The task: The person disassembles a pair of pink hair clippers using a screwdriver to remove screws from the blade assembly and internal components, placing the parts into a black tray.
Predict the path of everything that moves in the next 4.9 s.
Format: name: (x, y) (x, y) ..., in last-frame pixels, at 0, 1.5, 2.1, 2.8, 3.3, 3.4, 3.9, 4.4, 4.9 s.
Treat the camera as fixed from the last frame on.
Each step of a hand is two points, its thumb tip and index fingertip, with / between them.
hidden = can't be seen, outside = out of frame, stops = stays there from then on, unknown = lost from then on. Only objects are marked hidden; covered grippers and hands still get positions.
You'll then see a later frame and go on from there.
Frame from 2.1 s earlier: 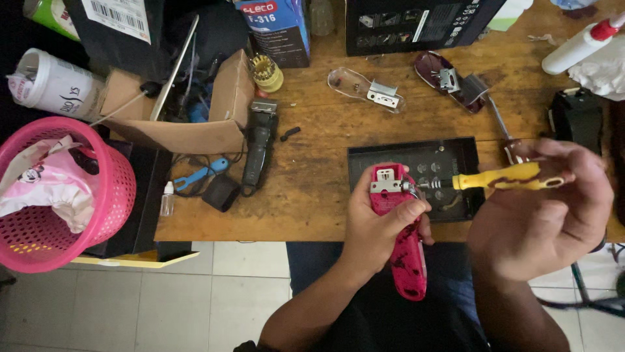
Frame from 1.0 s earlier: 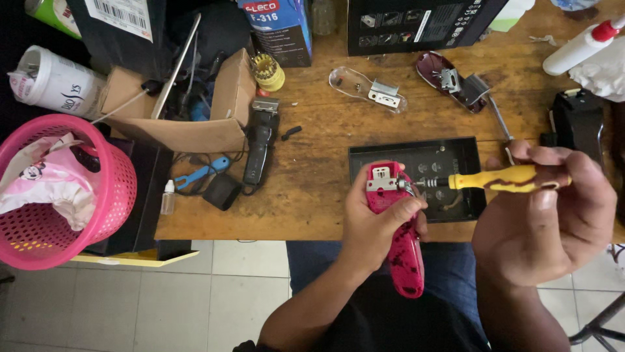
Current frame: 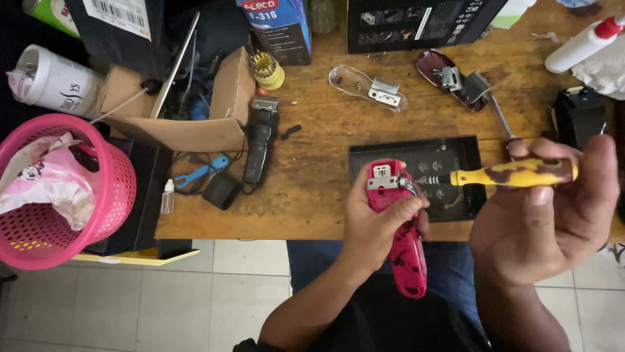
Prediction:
right hand: (554, 190)/(589, 163) (548, 187)/(581, 155) (546, 186)/(578, 157) (540, 184)/(574, 161) (534, 186)/(567, 166) (533, 185)/(566, 166) (525, 183)/(557, 166) (521, 183)/(553, 171) (516, 180)/(549, 170)

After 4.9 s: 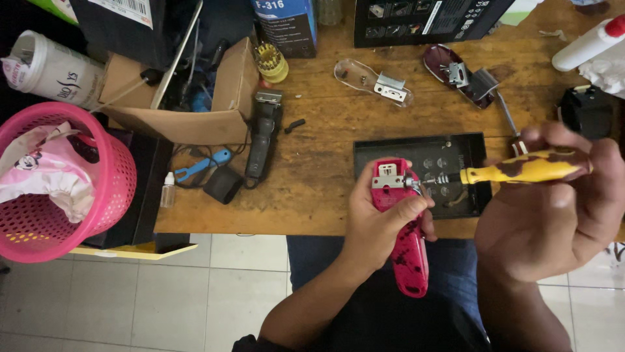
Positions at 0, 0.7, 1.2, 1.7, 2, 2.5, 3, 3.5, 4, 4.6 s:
pink hair clipper: (403, 227) (404, 226) (407, 229) (405, 227) (402, 227) (410, 223) (405, 223) (402, 224) (400, 226) (349, 209)
yellow screwdriver: (505, 172) (505, 170) (509, 175) (524, 152) (520, 149) (498, 158) stops
chrome taper lever: (416, 188) (416, 185) (419, 186) (412, 183) (410, 184) (427, 189) (424, 188) (425, 186) (429, 188) (453, 171)
small metal retaining plate: (388, 182) (389, 180) (391, 178) (387, 173) (385, 176) (400, 180) (402, 182) (396, 179) (397, 181) (330, 169)
white plastic blade driver: (388, 170) (388, 169) (393, 167) (392, 162) (388, 166) (400, 170) (403, 172) (396, 169) (399, 170) (328, 158)
left hand: (421, 197)/(410, 171) (419, 196)/(409, 169) (419, 198)/(415, 168) (404, 185)/(414, 164) (404, 188)/(409, 166) (436, 212)/(418, 169) (440, 218)/(416, 173) (434, 213)/(415, 176) (430, 211)/(413, 174) (364, 190)/(347, 154)
right hand: (528, 178)/(562, 169) (523, 180)/(557, 174) (519, 183)/(551, 180) (537, 166)/(569, 167) (521, 149)/(549, 157) (469, 190)/(470, 177) (431, 194)/(433, 179) (430, 193)/(432, 178) (433, 193)/(435, 183) (459, 171)/(466, 160)

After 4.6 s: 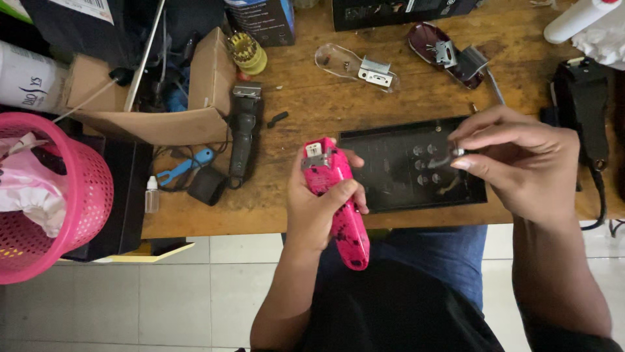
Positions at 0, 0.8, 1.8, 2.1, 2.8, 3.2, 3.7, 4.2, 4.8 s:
pink hair clipper: (339, 203) (324, 203) (363, 181) (374, 176) (389, 201) (391, 207) (382, 205) (363, 174) (357, 169)
small metal retaining plate: (315, 162) (297, 167) (324, 153) (340, 135) (394, 175) (397, 182) hidden hidden hidden
white plastic blade driver: (313, 150) (293, 155) (309, 141) (331, 123) (396, 158) (398, 158) (384, 152) (351, 122) (344, 116)
left hand: (353, 183)/(334, 144) (339, 186)/(314, 147) (356, 178)/(334, 121) (367, 167)/(357, 130) (420, 207)/(390, 148) (422, 210)/(394, 154) (406, 207)/(380, 151) (382, 168)/(356, 129) (377, 160)/(351, 125)
right hand: (454, 157)/(461, 145) (373, 205)/(369, 194) (392, 221)/(378, 197) (415, 199)/(377, 207) (400, 191)/(411, 160) (403, 190)/(416, 165) (401, 206)/(417, 190) (438, 137)/(444, 127) (445, 186)/(440, 177)

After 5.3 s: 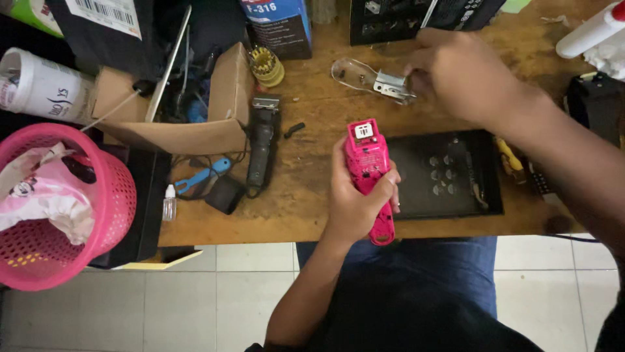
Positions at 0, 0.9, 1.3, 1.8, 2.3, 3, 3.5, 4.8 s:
pink hair clipper: (372, 180) (385, 188) (392, 197) (370, 204) (334, 204) (318, 194) (312, 176) (323, 132)
white plastic blade driver: (363, 130) (399, 153) (404, 155) (387, 90) (330, 82) (323, 81) stops
left hand: (393, 177)/(367, 137) (413, 189)/(385, 144) (417, 199)/(395, 145) (392, 201)/(369, 157) (355, 194)/(327, 157) (343, 191)/(315, 150) (334, 170)/(308, 139) (376, 152)/(366, 127)
right hand: (415, 83)/(414, 76) (410, 149)/(400, 135) (414, 174)/(405, 145) (399, 95)/(394, 88) (334, 84)/(341, 71) (374, 138)/(370, 120) (426, 183)/(419, 165) (537, 202)/(548, 185)

